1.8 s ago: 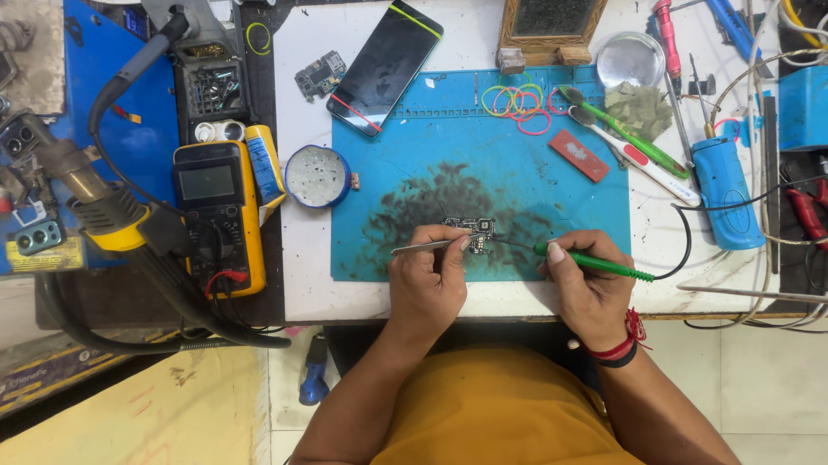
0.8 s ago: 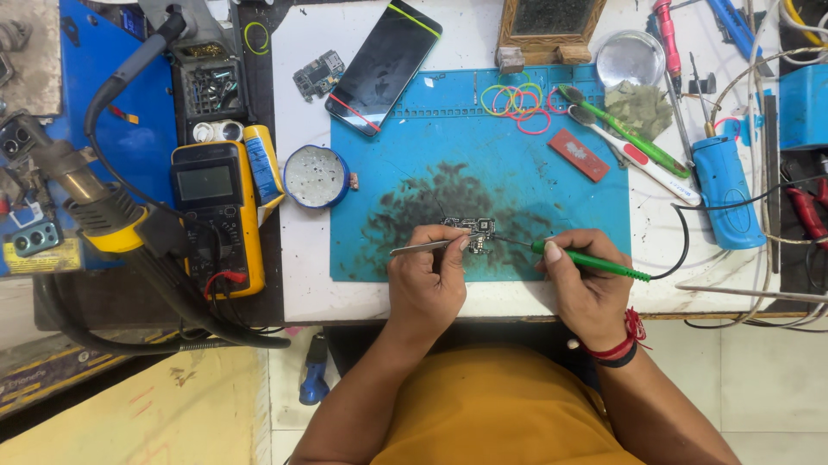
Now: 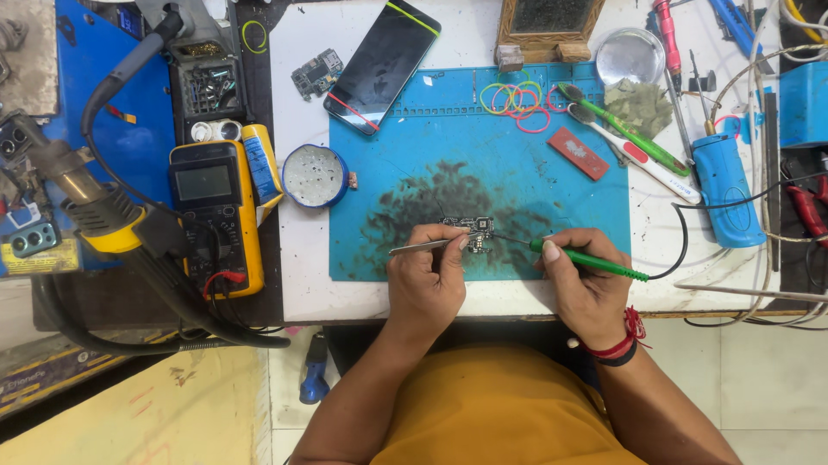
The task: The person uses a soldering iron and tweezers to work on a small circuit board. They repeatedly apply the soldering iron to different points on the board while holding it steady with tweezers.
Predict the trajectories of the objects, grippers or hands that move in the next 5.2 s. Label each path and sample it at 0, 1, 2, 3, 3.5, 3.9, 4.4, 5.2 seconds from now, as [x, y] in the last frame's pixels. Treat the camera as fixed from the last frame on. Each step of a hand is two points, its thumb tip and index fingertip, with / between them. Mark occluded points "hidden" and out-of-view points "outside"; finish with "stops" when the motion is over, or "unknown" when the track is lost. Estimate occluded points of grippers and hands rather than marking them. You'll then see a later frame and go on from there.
green soldering iron: [573, 256] [573, 256] [578, 256] [566, 279] stops
right hand: [551, 246]/[551, 245] [550, 247]/[550, 245] [554, 244]/[563, 244] [541, 263]/[545, 256] stops

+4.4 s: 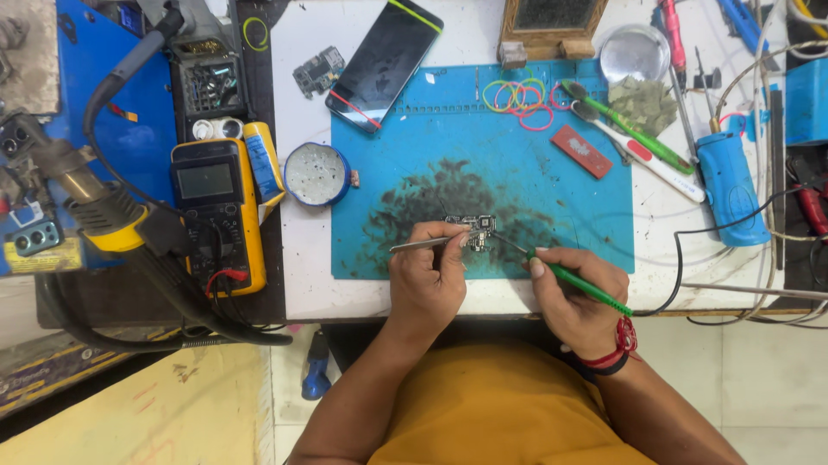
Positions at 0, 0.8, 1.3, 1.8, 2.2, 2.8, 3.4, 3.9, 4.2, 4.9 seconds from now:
green soldering iron: [564, 274] [563, 274] [563, 275] [564, 276] [561, 274] [564, 275] [562, 269] [581, 273] [505, 222] [565, 274]
metal tweezers: [430, 242] [430, 241] [429, 242] [431, 243] [430, 242] [431, 242] [431, 241] [427, 247] [399, 238] [413, 242]
small black circuit board: [472, 231] [472, 232] [472, 232] [473, 233] [472, 232] [473, 231] [475, 229] [476, 225] [467, 224] [469, 250]
left hand: [463, 235]/[459, 231] [463, 235]/[458, 231] [462, 234]/[458, 230] [464, 236]/[458, 231] [463, 235]/[458, 230] [462, 236]/[457, 231] [462, 231]/[454, 224] [456, 234]/[449, 227] [429, 231]/[421, 216] [444, 234]/[438, 231]
right hand: [538, 261]/[542, 252] [539, 260]/[541, 251] [540, 261]/[542, 253] [539, 260]/[542, 251] [537, 261]/[540, 251] [540, 261]/[543, 250] [541, 259]/[544, 241] [546, 254]/[547, 234] [468, 257]/[488, 198] [540, 261]/[548, 247]

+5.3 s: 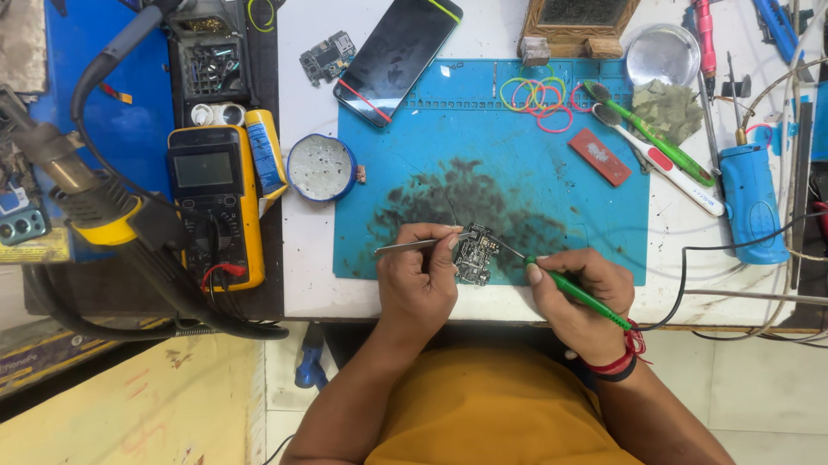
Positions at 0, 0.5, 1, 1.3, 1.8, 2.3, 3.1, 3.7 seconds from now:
green soldering iron: [561, 282] [560, 281] [558, 281] [559, 281] [578, 270] [560, 274] stops
right hand: [535, 269]/[545, 264] [533, 269]/[543, 263] [531, 269]/[541, 263] [533, 271]/[542, 265] [548, 257]/[553, 247] [537, 257]/[545, 258] stops

